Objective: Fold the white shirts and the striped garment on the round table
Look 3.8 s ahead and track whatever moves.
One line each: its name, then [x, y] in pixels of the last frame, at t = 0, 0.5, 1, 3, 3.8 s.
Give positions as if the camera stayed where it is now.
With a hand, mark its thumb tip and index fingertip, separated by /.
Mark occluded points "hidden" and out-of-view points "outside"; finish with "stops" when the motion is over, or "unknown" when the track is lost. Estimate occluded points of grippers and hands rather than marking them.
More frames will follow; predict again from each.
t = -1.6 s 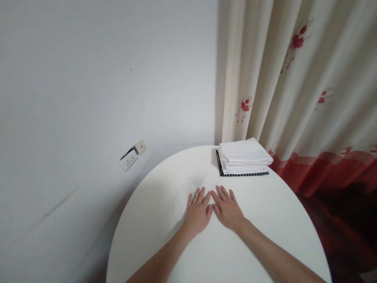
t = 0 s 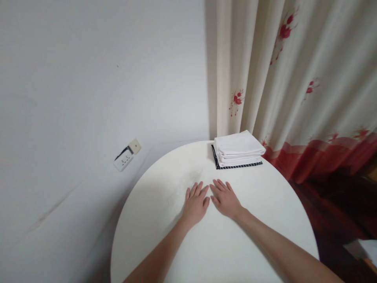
white shirt: [239, 145] [239, 145] [237, 146] [185, 231] [188, 242]
left hand: [207, 198]/[208, 187] [205, 198]/[208, 189] [205, 199]/[208, 189] [170, 207]/[172, 204] [176, 188]/[182, 169]

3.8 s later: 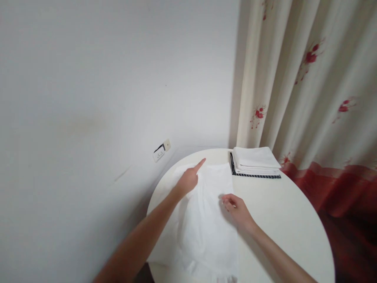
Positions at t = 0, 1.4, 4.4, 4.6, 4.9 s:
white shirt: [205, 216] [190, 203] [206, 179] [205, 180] [201, 176]
left hand: [198, 178]/[205, 164] [164, 198]/[159, 184] [199, 177]/[197, 165] [191, 188]/[188, 172] [185, 172]/[184, 170]
right hand: [223, 199]/[222, 200] [219, 176]/[212, 169] [223, 184]/[228, 174] [221, 190]/[223, 174] [222, 178]/[217, 171]

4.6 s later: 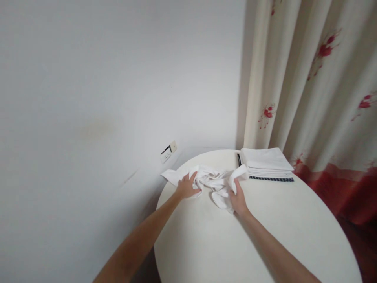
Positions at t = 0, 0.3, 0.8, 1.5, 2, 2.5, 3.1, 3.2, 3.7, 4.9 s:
white shirt: [212, 182] [209, 177] [201, 153] [202, 173] [190, 167] stops
white shirt: [267, 160] [267, 160] [267, 160] [267, 160] [267, 160] [262, 158] [261, 160] [258, 156] [221, 186] [228, 201]
left hand: [198, 189]/[195, 173] [192, 172]/[191, 171] [183, 145]/[183, 139] [207, 186]/[202, 173] [199, 174]/[192, 166] [208, 178]/[210, 172] [203, 176]/[206, 172] [203, 175]/[205, 170] [175, 167]/[179, 165] [197, 187]/[203, 179]
right hand: [229, 191]/[231, 175] [230, 179]/[225, 172] [214, 170]/[205, 163] [209, 192]/[210, 184] [223, 187]/[218, 178] [266, 163]/[266, 165] [272, 155]/[271, 155] [263, 147]/[260, 147] [208, 199]/[201, 199] [265, 209]/[255, 207]

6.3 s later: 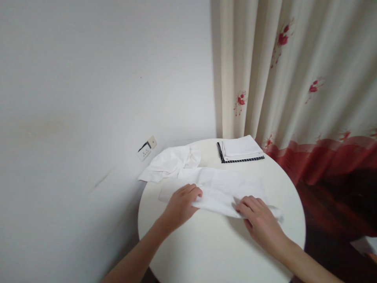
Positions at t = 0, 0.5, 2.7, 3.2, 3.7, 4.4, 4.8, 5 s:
white shirt: [218, 193] [219, 206] [202, 190] [192, 186] [186, 184] [184, 168] [188, 184] [180, 172]
left hand: [198, 206]/[199, 202] [204, 226]/[206, 212] [201, 149]/[202, 146] unknown
right hand: [246, 220]/[236, 215] [238, 222]/[233, 220] [237, 231]/[251, 188] unknown

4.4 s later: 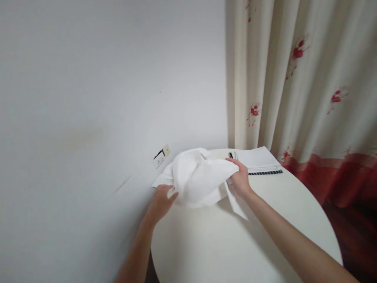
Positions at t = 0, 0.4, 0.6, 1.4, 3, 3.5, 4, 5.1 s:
white shirt: [201, 178] [207, 195] [197, 181] [185, 165] [178, 164] stops
white shirt: [258, 159] [258, 159] [258, 159] [258, 159] [235, 164] [238, 196] [233, 195] [215, 180]
right hand: [227, 168]/[226, 161] [206, 181]/[206, 170] [214, 180]/[214, 167] [226, 196]/[223, 194] [253, 128]/[250, 131] [245, 166]/[244, 165] [233, 186]/[232, 186] [249, 173]/[250, 176]

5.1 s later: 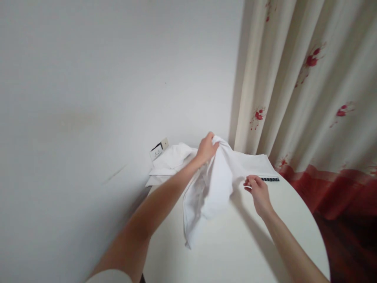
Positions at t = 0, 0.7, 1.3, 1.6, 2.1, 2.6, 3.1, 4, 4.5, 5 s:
white shirt: [211, 181] [178, 126] [176, 165] stops
white shirt: [256, 165] [256, 165] [256, 165] [251, 164] [247, 165] [228, 199] [224, 199] [250, 246] [256, 244] [254, 226]
black and white striped garment: [269, 179] [269, 179] [269, 179] [269, 179] [243, 178] [255, 166] stops
left hand: [215, 143]/[216, 140] [160, 110]/[157, 111] [171, 187]/[169, 177] [182, 183]/[188, 178] [188, 187]/[193, 185] [192, 175]/[194, 172] [205, 194]/[205, 184] [229, 228]/[229, 219] [247, 264]/[242, 246] [245, 206]/[252, 200]
right hand: [247, 178]/[247, 181] [239, 188]/[239, 192] [241, 180]/[238, 174] [253, 172]/[251, 168] [258, 159]/[253, 158] [227, 198]/[215, 194] [237, 184]/[234, 175] [263, 234]/[256, 225] [274, 241]/[270, 249] [295, 221]/[307, 197]

